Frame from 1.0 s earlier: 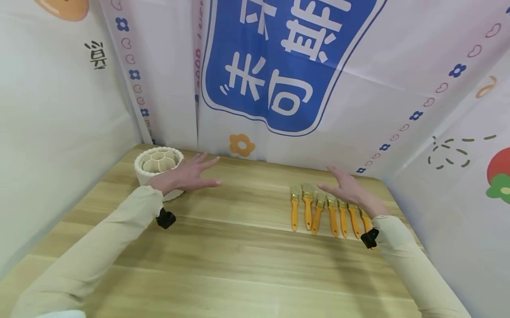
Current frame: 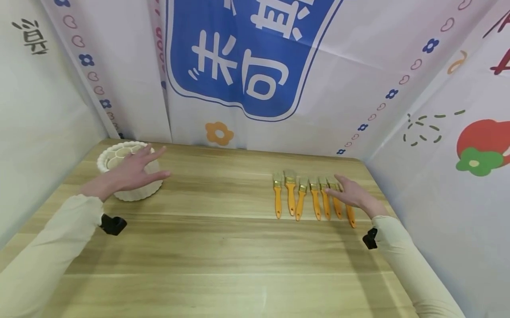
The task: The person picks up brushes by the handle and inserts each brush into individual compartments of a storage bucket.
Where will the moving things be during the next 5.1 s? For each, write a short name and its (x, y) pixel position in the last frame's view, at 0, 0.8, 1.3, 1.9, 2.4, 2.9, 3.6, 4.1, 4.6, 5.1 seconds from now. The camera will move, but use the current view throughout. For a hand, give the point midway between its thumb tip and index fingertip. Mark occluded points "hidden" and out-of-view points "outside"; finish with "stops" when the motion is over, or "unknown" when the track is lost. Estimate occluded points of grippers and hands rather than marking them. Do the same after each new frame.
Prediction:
white ribbed storage bucket: (128, 169) (128, 169) (128, 169) (131, 172) (152, 180) (199, 196) (236, 211) stops
orange-handled paintbrush: (351, 212) (351, 212) (351, 212) (351, 212) (351, 212) (351, 212) (351, 212) (345, 202) (344, 201) (348, 195)
left hand: (160, 161) (112, 155) (92, 159) (100, 163) (128, 170) (178, 180) (216, 193) stops
right hand: (322, 182) (337, 193) (342, 201) (341, 206) (341, 205) (341, 205) (341, 205) (341, 205) (341, 204) (342, 198)

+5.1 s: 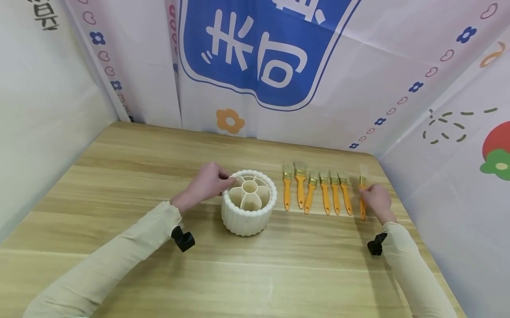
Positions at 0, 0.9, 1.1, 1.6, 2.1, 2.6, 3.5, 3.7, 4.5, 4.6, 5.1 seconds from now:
orange-handled paintbrush: (363, 193) (365, 185) (364, 184) (358, 184) (355, 183) (350, 182) (341, 182) (338, 182) (328, 181) (326, 182) (321, 182)
right hand: (354, 194) (357, 189) (357, 188) (351, 186) (347, 186) (342, 186) (333, 186) (328, 186) (318, 187) (317, 187) (313, 187)

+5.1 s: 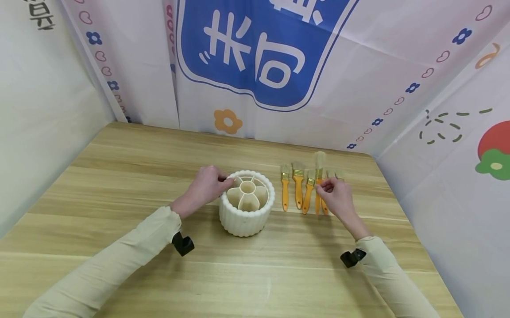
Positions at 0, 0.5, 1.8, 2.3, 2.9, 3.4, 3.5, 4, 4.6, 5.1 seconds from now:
orange-handled paintbrush: (319, 182) (315, 182) (306, 183) (303, 184) (301, 184) (298, 186) (297, 186) (293, 187) (289, 186) (289, 182)
right hand: (311, 187) (307, 188) (299, 189) (295, 191) (293, 192) (291, 192) (290, 192) (284, 193) (282, 192) (280, 189)

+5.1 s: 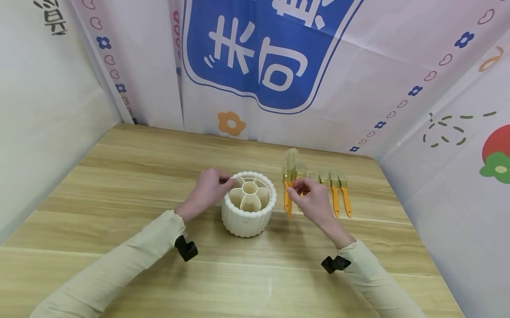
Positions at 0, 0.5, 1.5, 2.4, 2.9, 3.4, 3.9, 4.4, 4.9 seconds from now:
orange-handled paintbrush: (291, 183) (293, 180) (286, 166) (287, 167) (283, 166) (273, 176) (266, 186) (265, 188) (263, 188)
right hand: (282, 189) (285, 187) (277, 173) (277, 174) (273, 174) (264, 185) (259, 193) (259, 199) (258, 200)

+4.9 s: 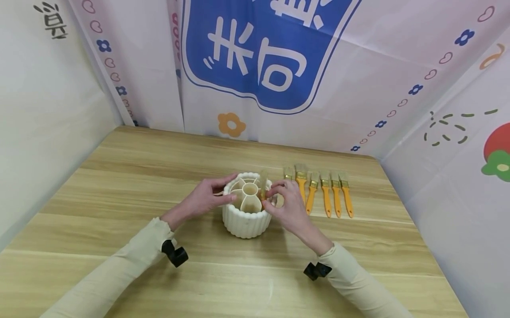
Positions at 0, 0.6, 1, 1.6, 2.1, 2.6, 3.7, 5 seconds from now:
right hand: (258, 201) (262, 197) (268, 193) (279, 192) (288, 192) (295, 192) (308, 193) (323, 193)

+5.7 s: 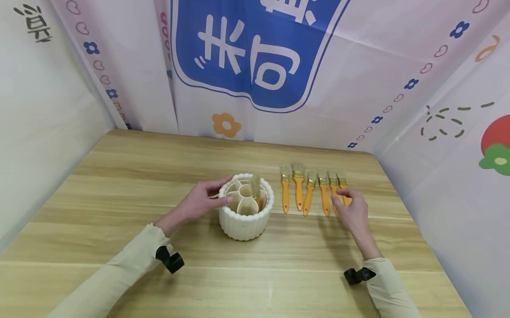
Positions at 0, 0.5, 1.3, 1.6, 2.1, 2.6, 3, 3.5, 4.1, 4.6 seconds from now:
right hand: (327, 194) (334, 197) (340, 198) (341, 196) (341, 192) (342, 190) (341, 189) (339, 188) (337, 195) (339, 194)

